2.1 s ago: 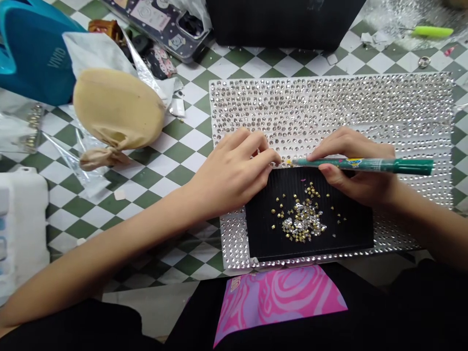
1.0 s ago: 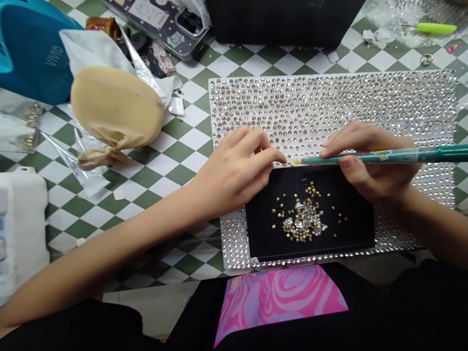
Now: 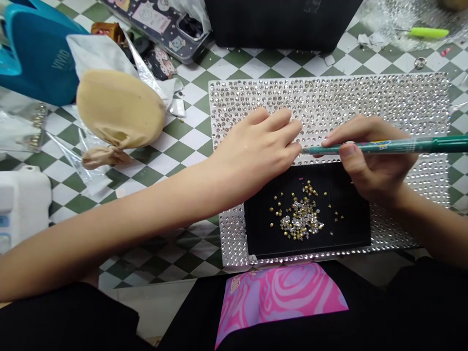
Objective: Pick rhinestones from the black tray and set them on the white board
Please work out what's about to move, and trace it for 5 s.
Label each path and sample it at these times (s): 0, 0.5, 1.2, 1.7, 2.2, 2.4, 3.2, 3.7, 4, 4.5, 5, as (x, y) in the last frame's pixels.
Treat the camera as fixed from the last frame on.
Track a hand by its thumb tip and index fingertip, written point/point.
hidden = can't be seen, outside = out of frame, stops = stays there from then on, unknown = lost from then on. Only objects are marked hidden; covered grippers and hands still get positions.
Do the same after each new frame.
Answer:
green wax-tip picker pen: (388, 147) (394, 144) (398, 142) (403, 132) (412, 131) (411, 130) (404, 130) (402, 130) (400, 131) stops
black rhinestone tray: (308, 210) (308, 210) (308, 210) (308, 210) (309, 210) (309, 210) (308, 224) stops
left hand: (292, 149)/(284, 160) (287, 155)/(284, 158) (280, 188)/(287, 196) (288, 155)/(285, 159) (284, 160)/(277, 163) (282, 162)/(277, 163) (289, 168)/(291, 165) (290, 157)/(287, 153) (290, 158)/(286, 157) (296, 154)/(287, 163) (311, 196)/(303, 202)
right hand: (333, 149)/(326, 148) (340, 143)/(331, 144) (345, 141)/(333, 143) (355, 127)/(339, 129) (370, 124)/(347, 127) (369, 124)/(348, 126) (363, 125)/(344, 129) (360, 126)/(340, 130) (358, 127)/(337, 131) (359, 127)/(338, 131) (355, 130)/(338, 131)

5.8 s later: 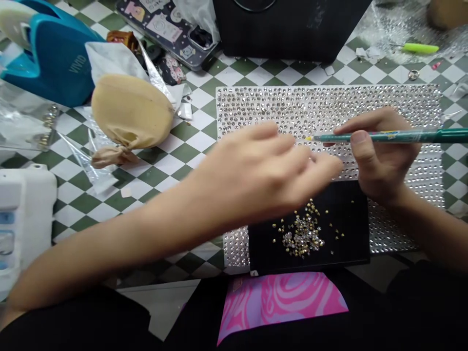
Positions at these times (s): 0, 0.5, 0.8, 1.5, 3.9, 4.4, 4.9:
left hand: (299, 169)/(302, 169) (235, 166)/(241, 165) (229, 162)/(240, 163) (241, 163)/(237, 161) (306, 193)/(300, 191) (302, 194)/(296, 195) (299, 195)/(297, 195)

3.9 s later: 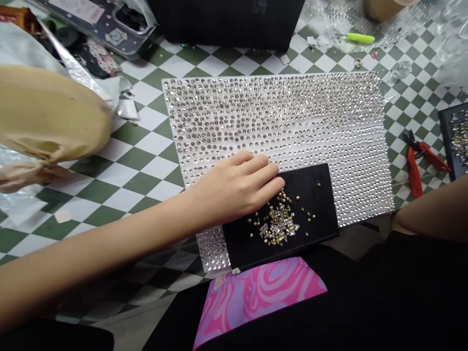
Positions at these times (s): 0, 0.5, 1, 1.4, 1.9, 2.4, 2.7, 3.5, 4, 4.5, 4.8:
green wax-tip picker pen: hidden hidden hidden (408, 215) (408, 207) (417, 225) (413, 219) (437, 174) (389, 141) (373, 146) (375, 146)

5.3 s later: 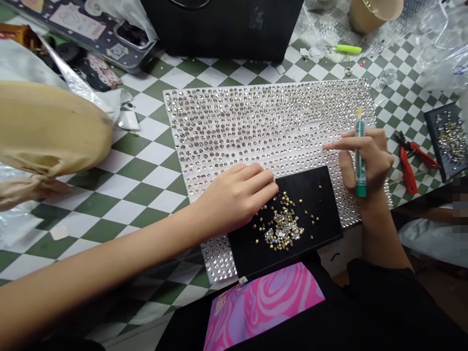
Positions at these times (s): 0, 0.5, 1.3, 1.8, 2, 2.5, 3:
green wax-tip picker pen: (361, 153) (364, 158) (366, 183) (358, 190) (365, 190) (358, 184) (369, 186)
right hand: (339, 152)/(330, 145) (346, 158)/(336, 149) (345, 186)/(331, 191) (341, 194)/(330, 196) (342, 193)/(330, 197) (338, 184)/(324, 184) (342, 185)/(329, 189)

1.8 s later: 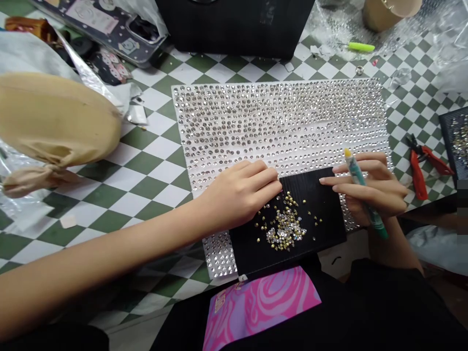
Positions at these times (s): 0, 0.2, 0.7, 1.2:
green wax-tip picker pen: (365, 193) (372, 194) (365, 187) (377, 190)
right hand: (347, 197)/(335, 198) (348, 195)/(336, 199) (343, 186)/(330, 185) (348, 187)/(335, 191)

